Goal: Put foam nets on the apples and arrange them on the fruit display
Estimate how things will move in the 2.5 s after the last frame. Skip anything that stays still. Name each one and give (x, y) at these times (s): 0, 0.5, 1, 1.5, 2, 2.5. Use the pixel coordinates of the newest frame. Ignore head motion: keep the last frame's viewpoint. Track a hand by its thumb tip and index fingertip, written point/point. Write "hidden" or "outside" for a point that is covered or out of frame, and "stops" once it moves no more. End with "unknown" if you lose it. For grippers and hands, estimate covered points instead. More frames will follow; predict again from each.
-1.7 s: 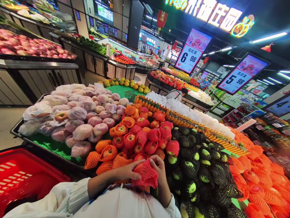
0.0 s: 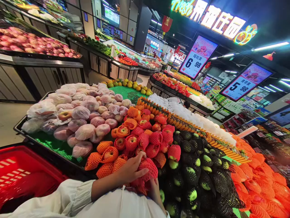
left hand: (147, 169)/(146, 160) (148, 165)/(143, 166) (147, 167)/(137, 168) (146, 162)/(139, 165) (142, 187)/(153, 163) (140, 185)/(148, 161)
right hand: (147, 174)/(146, 169) (150, 173)/(149, 165) (150, 175)/(149, 163) (148, 179)/(156, 159) (147, 175)/(152, 162) (155, 169)/(155, 164)

